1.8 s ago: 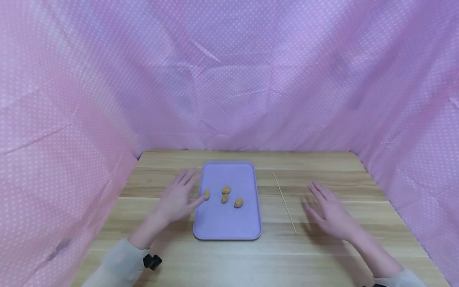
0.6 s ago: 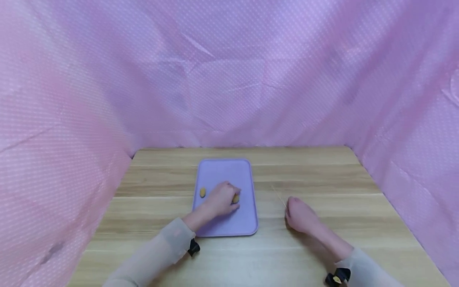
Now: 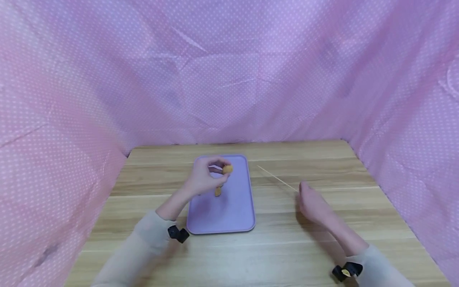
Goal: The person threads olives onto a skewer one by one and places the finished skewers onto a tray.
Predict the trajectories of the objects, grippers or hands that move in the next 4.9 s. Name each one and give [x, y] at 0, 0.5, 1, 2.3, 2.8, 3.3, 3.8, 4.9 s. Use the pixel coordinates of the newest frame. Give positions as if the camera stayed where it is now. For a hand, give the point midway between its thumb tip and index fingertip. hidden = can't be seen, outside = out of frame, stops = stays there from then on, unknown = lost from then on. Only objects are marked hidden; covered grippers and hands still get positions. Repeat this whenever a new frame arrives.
thin wooden skewer: [283, 183] [272, 171] [262, 174] [258, 175] [256, 177] [249, 180] [249, 180] [239, 184]
yellow olive: [227, 169] [214, 161] [216, 165] [224, 169] [227, 174] [226, 177] [230, 178] [227, 180]
left hand: [228, 172] [213, 164] [216, 169] [222, 170] [224, 176] [223, 182] [228, 182] [226, 186]
right hand: [301, 195] [297, 180] [290, 182] [288, 180] [284, 182] [278, 184] [278, 184] [268, 188]

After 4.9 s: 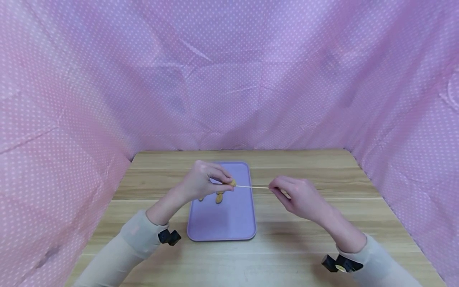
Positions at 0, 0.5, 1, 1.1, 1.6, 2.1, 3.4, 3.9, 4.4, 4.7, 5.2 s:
thin wooden skewer: [243, 187] [243, 184] [241, 184] [241, 183] [238, 181] [235, 181] [231, 181] stops
yellow olive: [232, 183] [237, 182] [234, 183] [234, 181] [233, 179] [233, 179] [240, 180] [243, 181] [244, 180] stops
left hand: [231, 189] [236, 186] [237, 186] [236, 185] [236, 183] [235, 183] [243, 184] [246, 185] [249, 184] [248, 182] [251, 184]
right hand: [271, 191] [269, 187] [268, 189] [267, 189] [263, 187] [260, 186] [255, 187] stops

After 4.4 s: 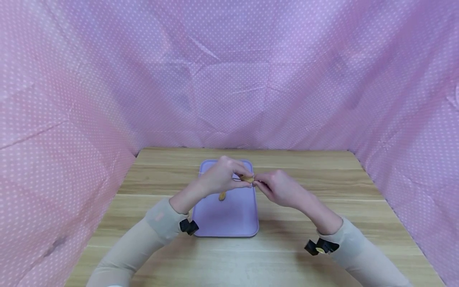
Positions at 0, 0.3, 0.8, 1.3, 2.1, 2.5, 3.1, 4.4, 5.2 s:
thin wooden skewer: [232, 179] [234, 176] [234, 178] [259, 185] [273, 188] [268, 183] [260, 179] [254, 183] [249, 184]
yellow olive: [247, 179] [247, 175] [249, 177] [276, 183] [287, 187] [285, 183] [280, 179] [273, 180] [267, 181]
yellow olive: [226, 190] [226, 190] [226, 190] [226, 190] [227, 188] [221, 171] [220, 172] [223, 180] [232, 182]
left hand: [252, 183] [251, 181] [254, 182] [226, 174] [226, 190] [221, 174] [218, 173] [223, 183] [232, 185]
right hand: [255, 187] [260, 188] [258, 188] [283, 193] [295, 196] [292, 193] [287, 190] [280, 189] [275, 191]

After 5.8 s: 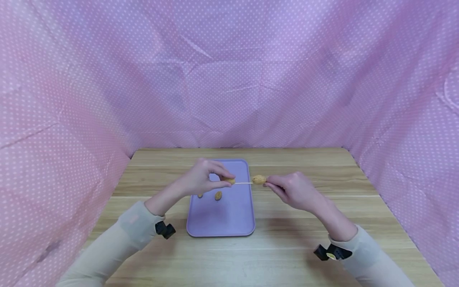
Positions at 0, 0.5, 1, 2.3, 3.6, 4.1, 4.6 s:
thin wooden skewer: [241, 183] [238, 182] [238, 182] [237, 183] [268, 186] [266, 177] [260, 177]
yellow olive: [259, 179] [256, 179] [253, 179] [256, 182] [285, 184] [287, 177] [282, 177]
yellow olive: [230, 181] [233, 181] [235, 180] [243, 181] [271, 184] [272, 175] [267, 175]
yellow olive: [218, 195] [218, 195] [218, 195] [218, 195] [225, 184] [222, 171] [218, 173]
left hand: [231, 185] [233, 184] [236, 183] [241, 184] [223, 186] [220, 173] [218, 176]
right hand: [265, 188] [262, 188] [260, 189] [263, 191] [292, 194] [294, 187] [289, 187]

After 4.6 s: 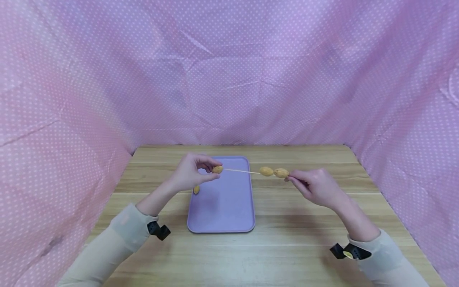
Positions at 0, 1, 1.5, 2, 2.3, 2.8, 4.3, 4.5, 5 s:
thin wooden skewer: [260, 173] [259, 171] [256, 174] [259, 174] [258, 173] [257, 173] [250, 173] stops
yellow olive: [281, 173] [281, 172] [277, 175] [281, 173] [280, 173] [279, 173] [272, 170] stops
yellow olive: [267, 171] [266, 170] [263, 173] [266, 172] [266, 171] [264, 171] [258, 170] stops
yellow olive: [217, 169] [216, 168] [218, 171] [218, 169] [218, 169] [219, 170] [229, 172] stops
left hand: [218, 172] [216, 170] [219, 173] [219, 171] [219, 171] [220, 172] [226, 174] stops
right hand: [288, 183] [286, 182] [284, 184] [286, 183] [286, 182] [286, 183] [280, 179] stops

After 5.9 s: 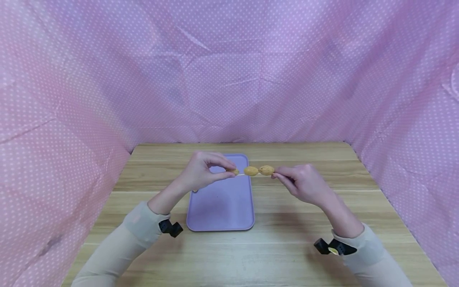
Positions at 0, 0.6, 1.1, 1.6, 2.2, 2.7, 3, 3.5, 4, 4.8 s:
thin wooden skewer: [244, 175] [244, 175] [253, 173] [262, 173] [263, 175] [260, 177] [255, 178] [254, 177] stops
yellow olive: [267, 170] [266, 173] [273, 171] [282, 171] [282, 173] [280, 175] [277, 177] [276, 175] stops
yellow olive: [251, 171] [250, 173] [258, 171] [268, 170] [267, 172] [266, 174] [261, 176] [261, 174] stops
yellow olive: [235, 171] [237, 172] [245, 168] [254, 168] [254, 170] [252, 173] [248, 174] [247, 173] stops
yellow olive: [195, 191] [195, 191] [195, 191] [195, 191] [198, 190] [208, 175] [213, 175] stops
left hand: [233, 174] [237, 176] [216, 157] [194, 179] [199, 194] [210, 178] [215, 177] stops
right hand: [273, 179] [273, 181] [281, 180] [290, 179] [289, 181] [287, 183] [282, 184] stops

